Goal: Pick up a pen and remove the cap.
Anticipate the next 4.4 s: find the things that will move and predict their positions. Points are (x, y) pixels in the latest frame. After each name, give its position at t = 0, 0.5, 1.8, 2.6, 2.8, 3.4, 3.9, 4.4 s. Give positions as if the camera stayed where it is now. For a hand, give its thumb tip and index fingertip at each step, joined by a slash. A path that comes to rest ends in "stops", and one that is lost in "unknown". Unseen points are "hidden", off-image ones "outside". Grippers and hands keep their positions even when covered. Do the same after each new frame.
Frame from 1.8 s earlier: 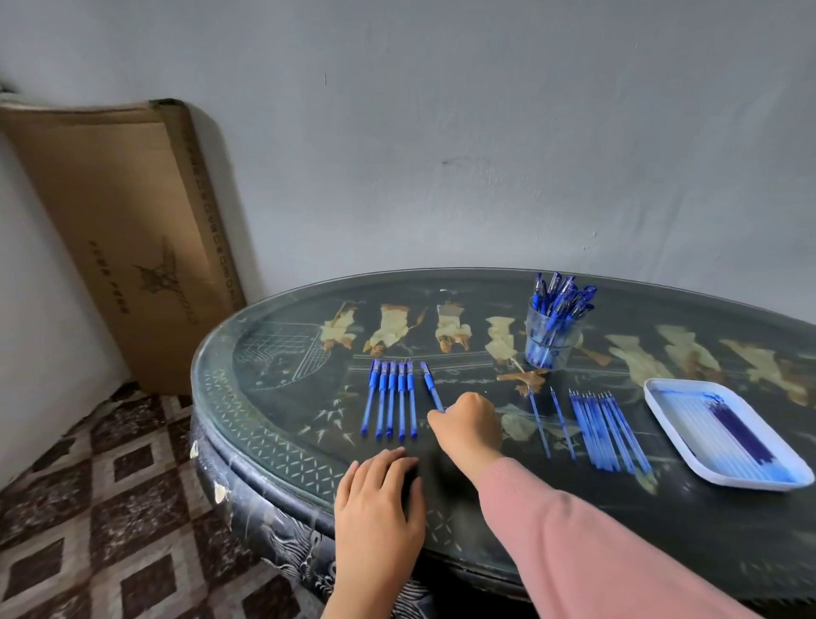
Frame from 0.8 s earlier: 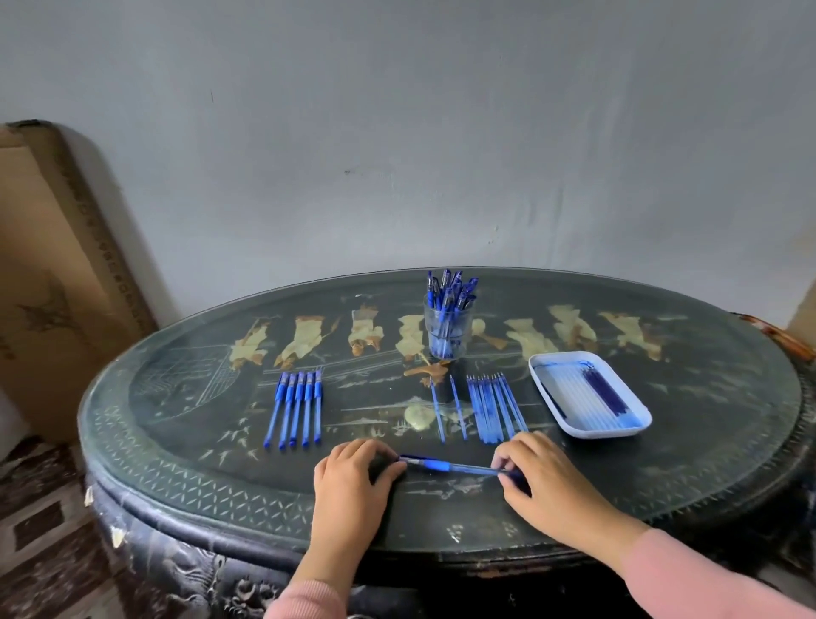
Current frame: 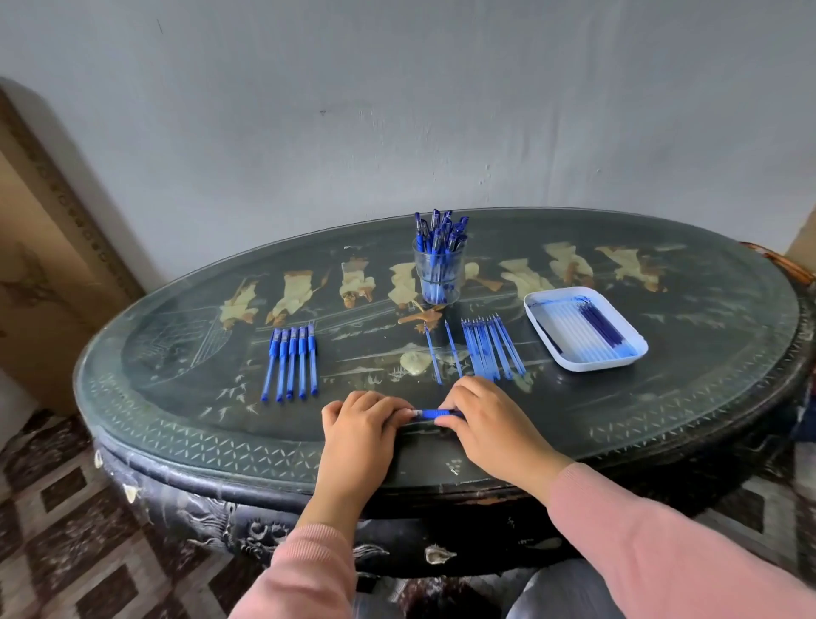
blue pen with rubber grip: (444, 413) (455, 400) (445, 408) stops
clear and blue pen cap: (412, 413) (367, 391) hidden hidden hidden hidden (375, 397) (375, 397)
small metal pen tip: hidden (423, 392) (415, 409) (413, 409) (410, 408) (402, 406) (350, 401) hidden
left hand: (405, 409)/(412, 416) (366, 401)/(366, 389) (413, 418)/(413, 418) (419, 419)/(412, 407) (423, 413)/(413, 396) (399, 408)/(404, 417) (354, 411)/(353, 407) (351, 423)/(360, 415)
right hand: (435, 421)/(445, 423) (451, 406)/(457, 405) (441, 409)/(439, 412) stops

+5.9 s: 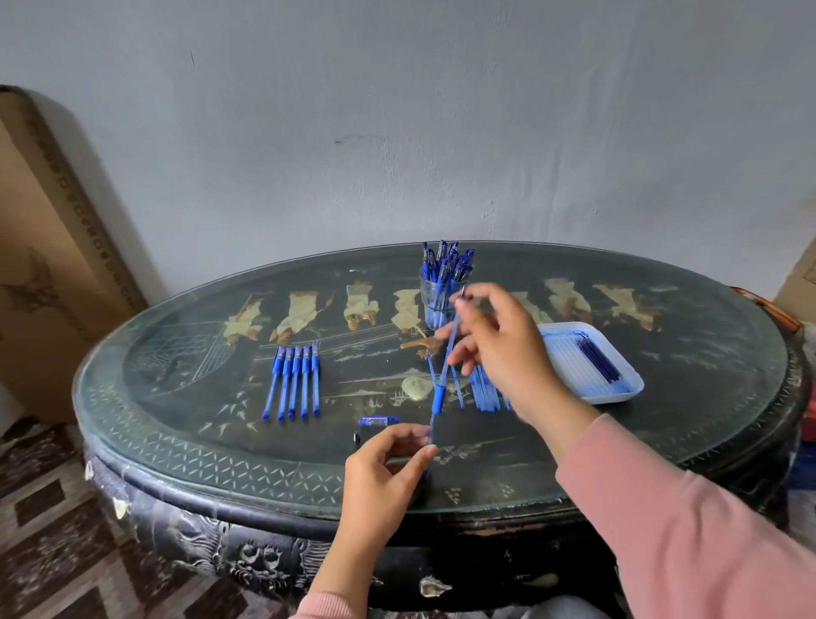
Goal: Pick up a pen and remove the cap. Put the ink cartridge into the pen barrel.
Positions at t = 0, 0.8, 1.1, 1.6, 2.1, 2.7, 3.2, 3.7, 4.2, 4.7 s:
blue pen with rubber grip: (433, 424) (329, 385) (336, 387) (340, 388) (341, 388) (381, 372) (428, 389) (436, 391) (446, 399) (448, 399)
light blue ink cartridge: (451, 340) (429, 379) (436, 383) (452, 388) (453, 386) stops
light blue ink cartridge: (432, 373) (432, 373) (437, 388) (455, 395) (457, 394) (456, 379) stops
dark blue ink cartridge: hidden hidden hidden hidden hidden hidden hidden (551, 341) (490, 304) (478, 303)
left hand: (433, 455)/(432, 440) (337, 410)/(330, 399) (344, 413)/(336, 401) (347, 415)/(341, 404) (349, 416)/(343, 405) (389, 403)/(385, 391) (434, 422)/(429, 408) (439, 427)/(437, 410) (446, 429)/(445, 412) (448, 430)/(447, 414)
right hand: (459, 305)/(452, 307) (418, 361)/(430, 366) (426, 368)/(436, 365) (453, 363)/(455, 366) (447, 359)/(456, 366) (603, 372)/(599, 378) (558, 367)/(566, 375) (567, 354)/(568, 377) (483, 319)/(479, 321) (475, 316)/(476, 320)

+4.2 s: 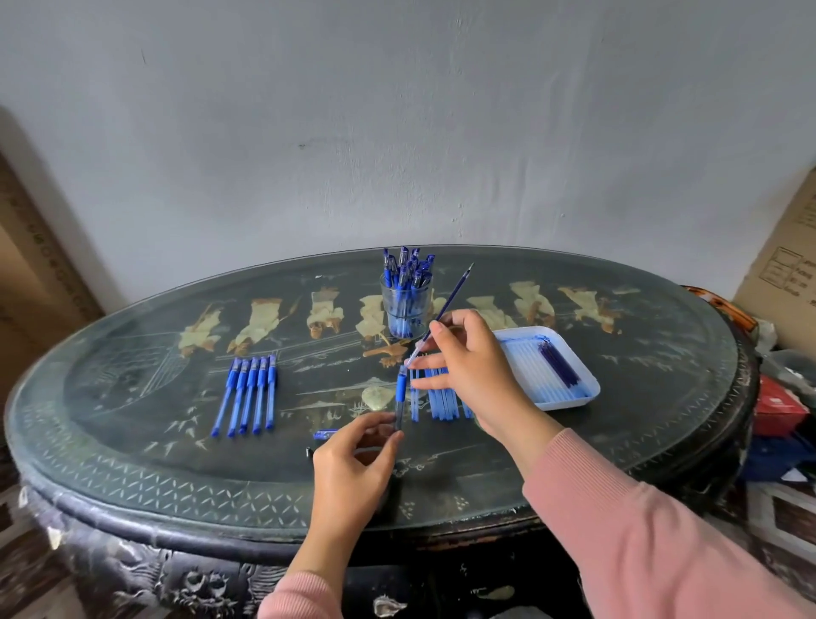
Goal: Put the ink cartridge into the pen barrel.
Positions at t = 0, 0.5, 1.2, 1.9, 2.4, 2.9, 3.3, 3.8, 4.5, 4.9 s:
blue pen with rubber grip: (399, 411) (402, 410) (403, 409) (391, 405) (218, 408) (244, 413) (284, 426) stops
small metal pen tip: (309, 453) (309, 453) (309, 453) (309, 453) (309, 453) (304, 436) (286, 372) (286, 383) stops
dark blue ink cartridge: (441, 313) (429, 312) (427, 310) (392, 389) hidden hidden hidden hidden hidden hidden
left hand: (400, 442)/(398, 424) (402, 442)/(400, 426) (400, 442)/(401, 427) (393, 436)/(390, 420) (231, 435)/(222, 426) (247, 452)/(243, 437) (281, 458)/(279, 439) stops
right hand: (434, 328)/(431, 330) (426, 325)/(427, 329) (421, 328)/(424, 331) (406, 395)/(401, 396) (328, 459)/(324, 456) (306, 442)/(302, 446) (298, 368)/(282, 367) (273, 385)/(292, 389) (265, 390)/(294, 378) (280, 389)/(275, 376)

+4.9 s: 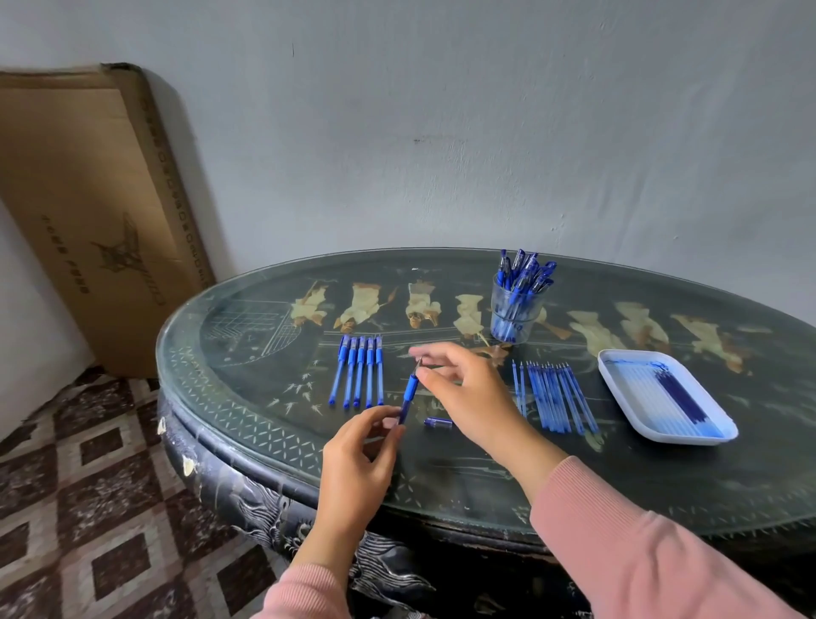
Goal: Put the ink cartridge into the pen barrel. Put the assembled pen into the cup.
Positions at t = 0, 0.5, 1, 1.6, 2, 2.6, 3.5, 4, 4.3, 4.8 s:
blue pen with rubber grip: (405, 407) (406, 406) (404, 405) (403, 399) (453, 399) (456, 401) (498, 347) (535, 254) (520, 283) hidden
clear and blue pen cap: (440, 422) (440, 422) (440, 422) (455, 411) (501, 340) (472, 354) (526, 310) (556, 230) hidden hidden
small metal pen tip: (418, 364) (419, 362) (416, 365) (410, 355) (465, 353) hidden hidden hidden hidden hidden
left hand: (398, 435)/(402, 417) (398, 436)/(402, 419) (398, 435)/(401, 419) (399, 432)/(401, 419) (448, 429)/(453, 414) (448, 433)/(453, 419) (439, 416)/(436, 410) (415, 429)/(414, 429) (415, 433)/(414, 429) (412, 427)/(411, 433)
right hand: (415, 371)/(410, 357) (415, 369)/(419, 361) (409, 371)/(415, 377) (454, 415)/(442, 395) (494, 334)/(496, 327) (460, 358)/(469, 348) (511, 318)/(526, 302) (549, 233)/(565, 227) (521, 251)/(532, 260) (491, 308)/(490, 310)

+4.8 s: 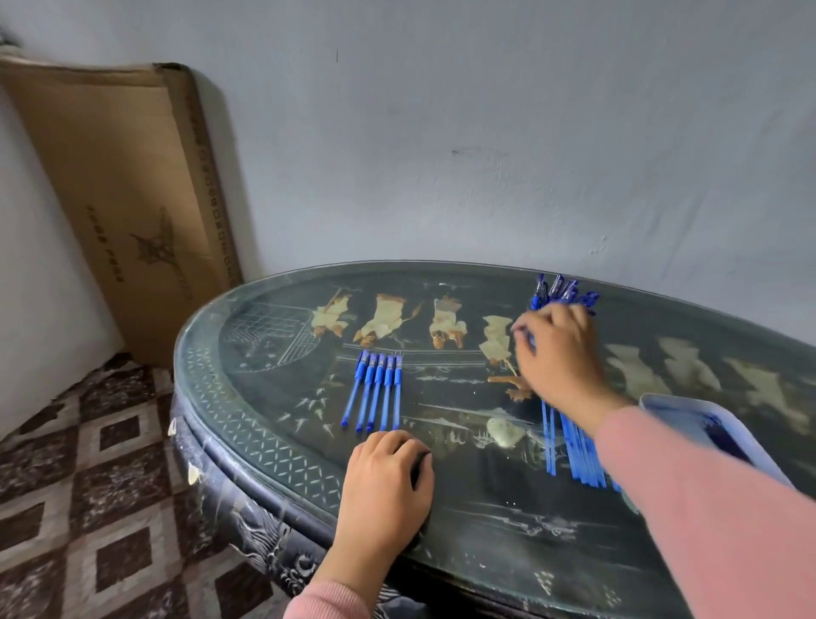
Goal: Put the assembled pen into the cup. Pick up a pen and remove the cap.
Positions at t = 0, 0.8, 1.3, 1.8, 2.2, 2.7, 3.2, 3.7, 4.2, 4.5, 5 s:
blue pen with rubber grip: (396, 394) (401, 391) (462, 407) (541, 492) (531, 497) (529, 497) (548, 485) (542, 492) stops
clear and blue pen cap: (399, 361) (393, 361) (439, 376) (493, 482) (497, 490) (497, 491) (466, 461) (471, 462) stops
small metal pen tip: hidden hidden hidden hidden hidden hidden (513, 472) (506, 484) (505, 490) (501, 488) (507, 489)
left hand: (427, 462)/(426, 468) (325, 438)/(307, 425) (329, 440)/(307, 411) (491, 491)/(500, 480) (496, 501)/(505, 489) (480, 473)/(482, 495) (462, 465)/(457, 463) (510, 504)/(508, 482) (502, 484)/(491, 498) (506, 498)/(501, 486) (515, 494)/(501, 473)
right hand: (524, 338)/(522, 340) (403, 403)/(412, 416) (484, 441)/(484, 447) (554, 503)/(557, 495) (534, 497)/(520, 493) (535, 497)/(529, 495) (544, 499)/(544, 490) (540, 498)/(532, 491) (528, 502)/(526, 500) (528, 504)/(526, 493) (529, 504)/(527, 493)

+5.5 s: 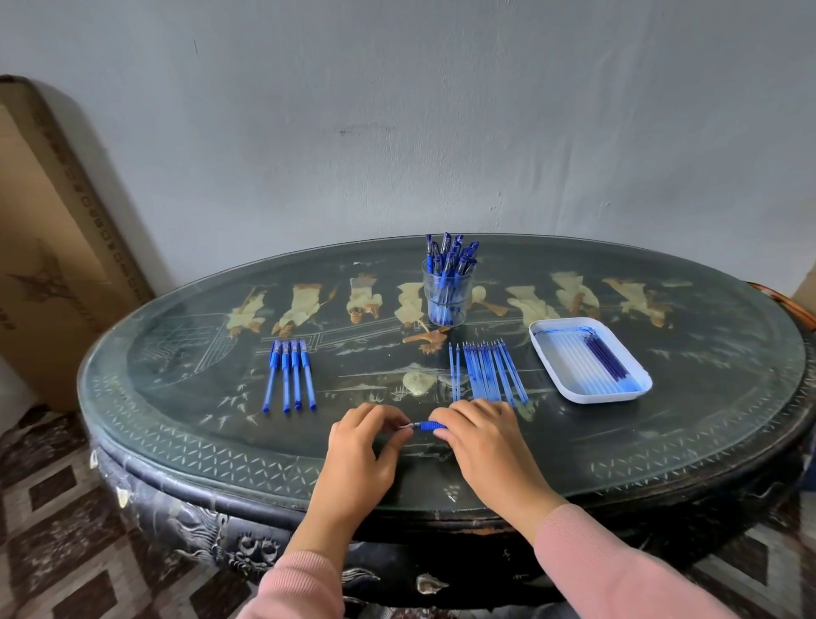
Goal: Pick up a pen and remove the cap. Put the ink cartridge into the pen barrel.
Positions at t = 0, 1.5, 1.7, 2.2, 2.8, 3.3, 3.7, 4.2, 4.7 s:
blue pen with rubber grip: (439, 426) (448, 417) (460, 404) (436, 424) (437, 416) (373, 383) (314, 380) (327, 382) (330, 381)
small metal pen tip: (405, 426) hidden hidden hidden (370, 426) stops
light blue ink cartridge: hidden (417, 407) (447, 352) (444, 360) (450, 324) (443, 361) (452, 374) stops
left hand: (412, 433)/(408, 424) (380, 421)/(380, 407) (432, 430)/(424, 409) (434, 446)/(434, 433) (433, 451)/(435, 434) (378, 410)/(373, 397) (324, 397)/(318, 387) (332, 399)/(328, 390) (337, 401)/(331, 393)
right hand: (439, 433)/(435, 428) (446, 420)/(443, 412) (446, 387)/(451, 381) (427, 371)/(421, 367) (465, 289)/(456, 294) (443, 327)/(449, 336) (447, 362)/(458, 364) (443, 361)/(460, 368) (608, 358)/(605, 359)

